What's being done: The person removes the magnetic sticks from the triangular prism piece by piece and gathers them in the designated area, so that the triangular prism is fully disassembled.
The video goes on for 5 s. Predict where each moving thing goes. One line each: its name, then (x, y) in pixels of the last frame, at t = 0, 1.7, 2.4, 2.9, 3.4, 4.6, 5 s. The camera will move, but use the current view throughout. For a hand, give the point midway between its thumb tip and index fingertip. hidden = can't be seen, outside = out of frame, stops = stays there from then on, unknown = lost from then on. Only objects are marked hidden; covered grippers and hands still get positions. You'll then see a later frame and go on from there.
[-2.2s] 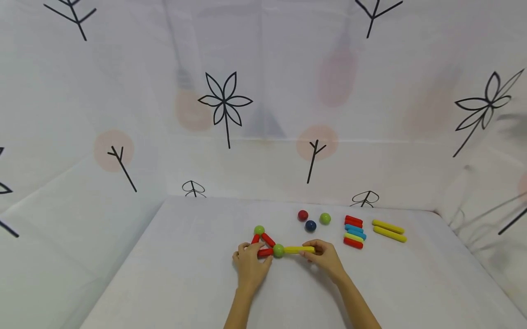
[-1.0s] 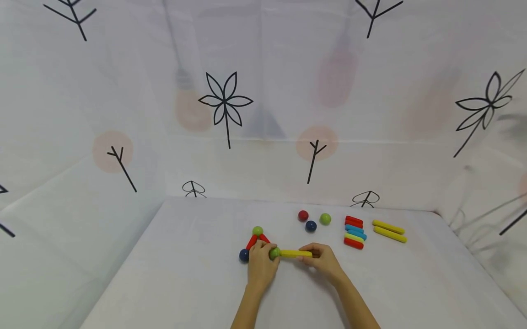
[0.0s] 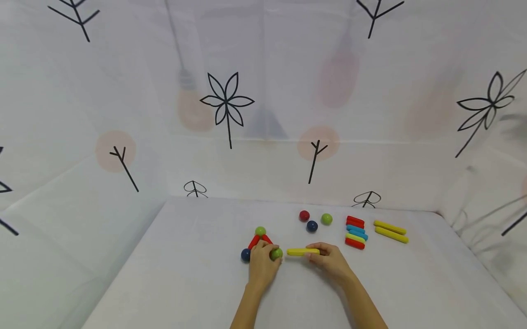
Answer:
long yellow magnetic stick: (303, 251) hidden (392, 240) stops
short red magnetic stick: (254, 242) (253, 242) (253, 242) (254, 242) (256, 243) (281, 248) (287, 251)
short red magnetic stick: (267, 239) (267, 239) (266, 239) (267, 239) (269, 241) (282, 262) (283, 265)
dark blue magnetic ball: (246, 255) (246, 255) (246, 255) (246, 255) (247, 255) (270, 239) (281, 239)
green magnetic ball: (260, 231) (260, 231) (260, 231) (260, 231) (264, 233) (294, 257) (295, 266)

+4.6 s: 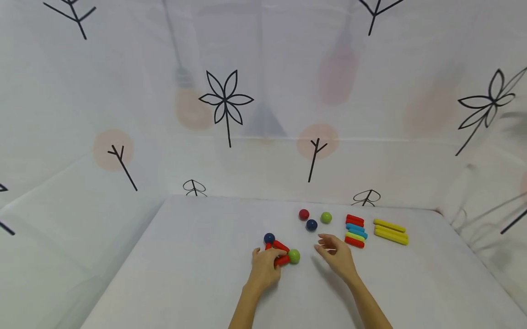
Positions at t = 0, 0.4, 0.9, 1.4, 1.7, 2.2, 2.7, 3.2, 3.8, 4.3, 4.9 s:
short red magnetic stick: (281, 247) (287, 250) (294, 255) (297, 254) (297, 254) (299, 254) (304, 254) (308, 253) (306, 258) (305, 260) (316, 258)
short red magnetic stick: (268, 247) (273, 246) (281, 248) (283, 245) (284, 245) (281, 243) (278, 240) (282, 239) (280, 241) stops
short red magnetic stick: (282, 261) (282, 264) (284, 264) (286, 263) (283, 261) (279, 260) (267, 245) stops
dark blue magnetic ball: (269, 239) (280, 238) (292, 241) (297, 240) (297, 240) (295, 241) (291, 244) (294, 245) (291, 252) stops
green magnetic ball: hidden hidden hidden hidden hidden (267, 244) (264, 235) (269, 232) stops
green magnetic ball: (294, 256) (295, 265) (295, 271) (297, 271) (296, 271) (286, 267) (269, 260) (262, 256) stops
left hand: (288, 260) (288, 263) (289, 261) (288, 256) (293, 256) (299, 264) (282, 255) (275, 251) stops
right hand: (325, 241) (306, 253) (302, 257) (305, 257) (305, 256) (306, 255) (310, 257) (315, 256) (312, 261) (311, 263) (324, 260)

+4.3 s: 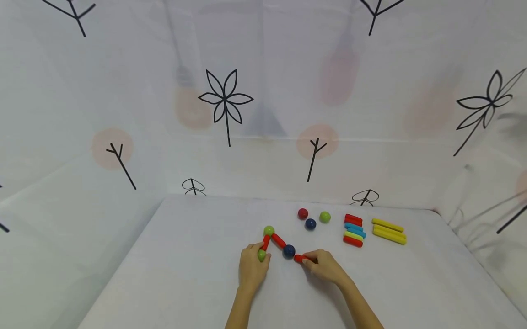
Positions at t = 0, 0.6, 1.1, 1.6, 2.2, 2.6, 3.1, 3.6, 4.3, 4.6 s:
short red magnetic stick: (304, 260) (315, 257) (342, 251) (354, 251) (353, 246) stops
right hand: (309, 262) (322, 260) (354, 255) (366, 254) (369, 251) (363, 246) (313, 247) (297, 252) stops

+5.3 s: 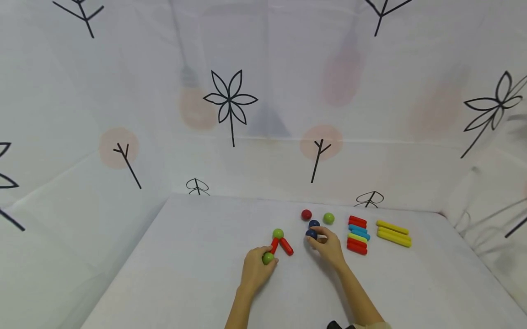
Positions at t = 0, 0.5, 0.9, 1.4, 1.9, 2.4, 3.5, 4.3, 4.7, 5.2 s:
short red magnetic stick: (287, 247) (286, 246) (286, 246) (286, 246) (286, 246) (286, 246) (295, 244) (297, 247) (315, 250) (345, 252)
right hand: (317, 234) (319, 230) (319, 230) (322, 232) (308, 244) (296, 252) (303, 248) (306, 248) (326, 252) (357, 254)

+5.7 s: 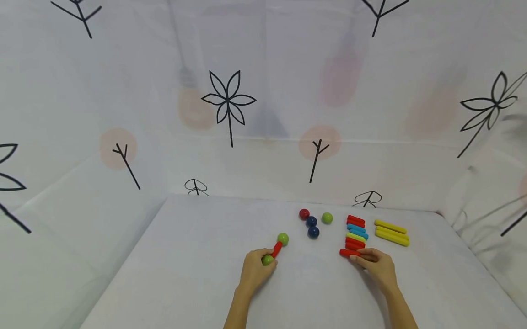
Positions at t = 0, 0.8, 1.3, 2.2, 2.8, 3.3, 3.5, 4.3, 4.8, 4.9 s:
short red magnetic stick: (277, 249) (277, 249) (279, 251) (285, 259) stops
green magnetic ball: (283, 239) (283, 239) (286, 241) (299, 254) (301, 259) (302, 259) (302, 259) (305, 259) (307, 245) (307, 243)
right hand: (364, 255) (367, 255) (350, 253) (305, 256) (303, 261) (304, 262) (303, 262) (306, 260) (313, 245) (314, 243)

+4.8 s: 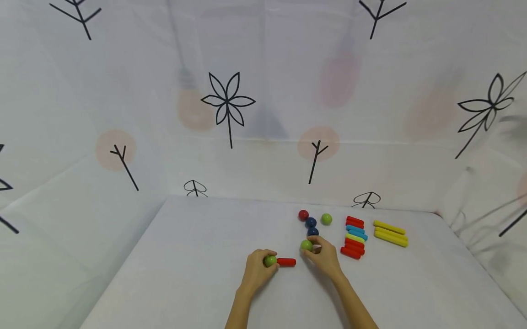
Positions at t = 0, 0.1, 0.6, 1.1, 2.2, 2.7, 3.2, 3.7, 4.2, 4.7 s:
short red magnetic stick: (286, 261) (286, 261) (286, 261) (287, 261) (290, 263) (292, 261) (300, 259) (332, 264) (368, 267) (390, 258)
green magnetic ball: (270, 260) (270, 261) (271, 260) (270, 261) (273, 262) (275, 261) (277, 262) (281, 260) (285, 250) (286, 243)
left hand: (284, 262) (284, 262) (284, 262) (284, 262) (287, 262) (287, 263) (288, 265) (292, 261) (296, 252) (297, 246)
right hand: (313, 246) (313, 244) (312, 240) (313, 243) (297, 266) (300, 264) (307, 262) (339, 267) (377, 269) (401, 260)

